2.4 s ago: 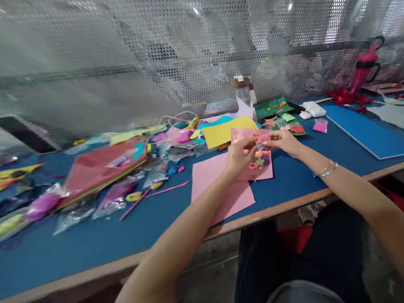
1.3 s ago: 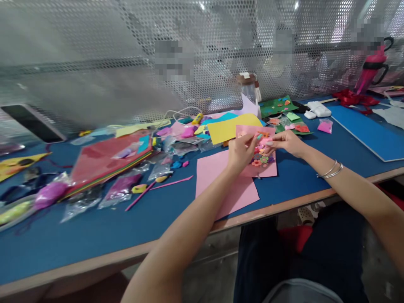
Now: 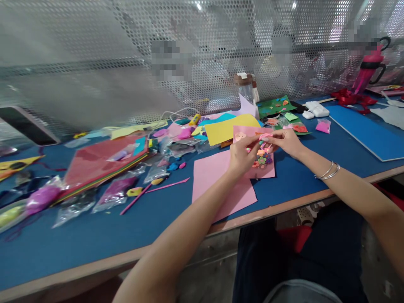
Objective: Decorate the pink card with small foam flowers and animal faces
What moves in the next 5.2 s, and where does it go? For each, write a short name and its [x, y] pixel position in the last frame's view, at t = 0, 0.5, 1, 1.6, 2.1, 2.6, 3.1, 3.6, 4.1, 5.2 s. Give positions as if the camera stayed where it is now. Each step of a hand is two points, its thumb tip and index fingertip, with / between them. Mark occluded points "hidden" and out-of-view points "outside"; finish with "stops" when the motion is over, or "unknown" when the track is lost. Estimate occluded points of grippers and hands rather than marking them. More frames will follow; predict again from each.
left hand: [260, 142]/[263, 137] [267, 150]/[265, 137] [256, 140]/[257, 139] [265, 143]/[264, 135] [263, 141]/[262, 145] [267, 150]/[264, 137] [264, 143]/[265, 143] [265, 145]/[265, 144] [265, 150]/[265, 139] [263, 147]/[261, 138]
right hand: [263, 139]/[262, 140] [263, 142]/[265, 145] [266, 137]/[266, 140] [265, 148]/[257, 146] [262, 150]/[261, 152] [266, 160]/[258, 154] [263, 153]/[260, 157] [272, 134]/[267, 138] [260, 148]/[259, 154] [261, 147]/[258, 152]

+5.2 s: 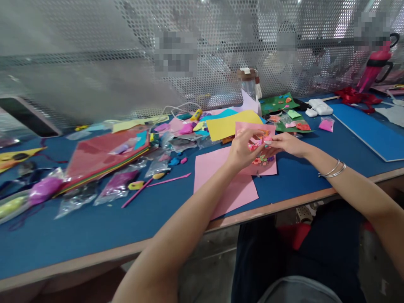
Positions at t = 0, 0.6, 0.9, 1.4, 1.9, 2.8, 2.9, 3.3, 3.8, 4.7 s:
left hand: [266, 144]/[264, 135] [263, 148]/[264, 147] [267, 146]/[263, 142] [267, 144]/[263, 139] [262, 143]/[260, 140] [264, 143]/[266, 143] [265, 144]/[266, 143] [268, 147]/[268, 138] [263, 143]/[260, 142] [266, 143]/[266, 143]
right hand: [263, 144]/[261, 149] [272, 135]/[270, 132] [267, 143]/[264, 140] [268, 141]/[268, 134] [271, 136]/[272, 134] [268, 141]/[264, 140] [267, 144]/[263, 141] [268, 146]/[264, 143] [269, 140]/[268, 138] [269, 144]/[265, 135]

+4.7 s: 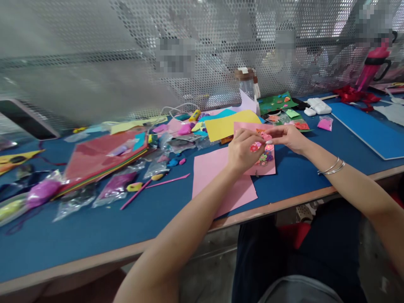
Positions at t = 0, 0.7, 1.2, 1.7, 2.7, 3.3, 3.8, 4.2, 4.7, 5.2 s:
left hand: [265, 142]/[264, 143] [263, 141]/[259, 141] [269, 144]/[268, 142] [267, 143]/[266, 137] [265, 141]/[265, 138] [263, 142]/[263, 131] [258, 140]/[257, 140] [262, 141]/[259, 140] [266, 143]/[263, 140] [264, 143]/[261, 136]

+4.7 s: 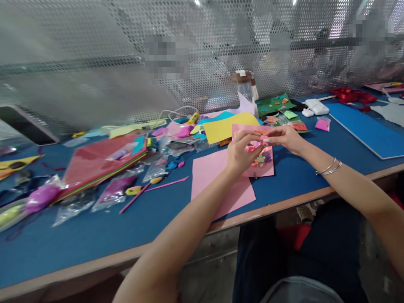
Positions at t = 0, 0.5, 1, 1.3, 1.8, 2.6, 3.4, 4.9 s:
left hand: [265, 145]/[261, 141] [262, 144]/[259, 138] [256, 141]/[253, 140] [260, 141]/[257, 141] [263, 144]/[259, 139] [256, 141]/[254, 141] [263, 142]/[260, 137] [264, 144]/[259, 138]

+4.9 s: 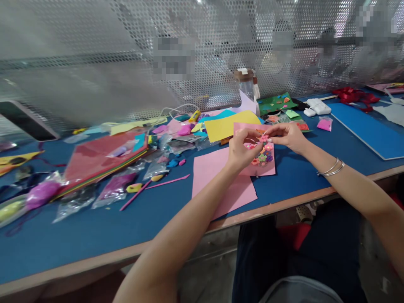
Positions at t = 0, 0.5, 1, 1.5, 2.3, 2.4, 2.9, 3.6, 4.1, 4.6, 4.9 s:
small pink foam clay piece: [264, 137] [267, 136] [266, 137] [265, 136] [265, 136] [265, 135] [263, 138] [267, 133] [267, 133] [272, 132] [272, 133]
left hand: [266, 143]/[260, 137] [260, 141]/[256, 139] [264, 141]/[263, 140] [263, 142]/[258, 135] [257, 138]/[253, 136] [258, 138]/[251, 134] [262, 143]/[259, 138] [265, 145]/[263, 133] [261, 142]/[264, 134] [264, 145]/[252, 158] [266, 144]/[254, 157]
right hand: [268, 142]/[266, 136] [269, 137]/[267, 134] [269, 137]/[268, 134] [270, 140]/[266, 134] [270, 139]/[267, 137] [270, 139]/[267, 136] [267, 138]/[264, 135] [267, 137]/[267, 129] [267, 136]/[265, 127] [272, 132]/[271, 133] [272, 134]/[271, 136]

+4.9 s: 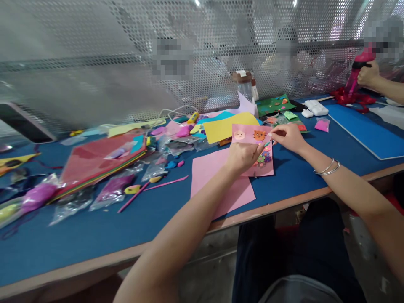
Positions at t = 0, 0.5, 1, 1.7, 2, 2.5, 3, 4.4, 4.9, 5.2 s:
small pink foam clay piece: [270, 134] [271, 129] [271, 127] [271, 130] [271, 130] [271, 130] [271, 130] [270, 133] [266, 136] [262, 139]
left hand: [264, 145]/[252, 158] [260, 142]/[252, 155] [247, 137]/[248, 127] [257, 140]/[257, 144] [264, 145]/[252, 159] [260, 144]/[251, 156] [259, 143]/[256, 142] [262, 142]/[263, 141] [260, 134]/[263, 136] [257, 131]/[270, 133]
right hand: [270, 135]/[269, 137] [269, 129]/[272, 136] [269, 128]/[271, 135] [269, 129]/[272, 136] [270, 129]/[274, 138] [270, 129]/[273, 139] [269, 130]/[273, 140] [269, 133]/[271, 141] [262, 135]/[263, 155] [257, 143]/[259, 153]

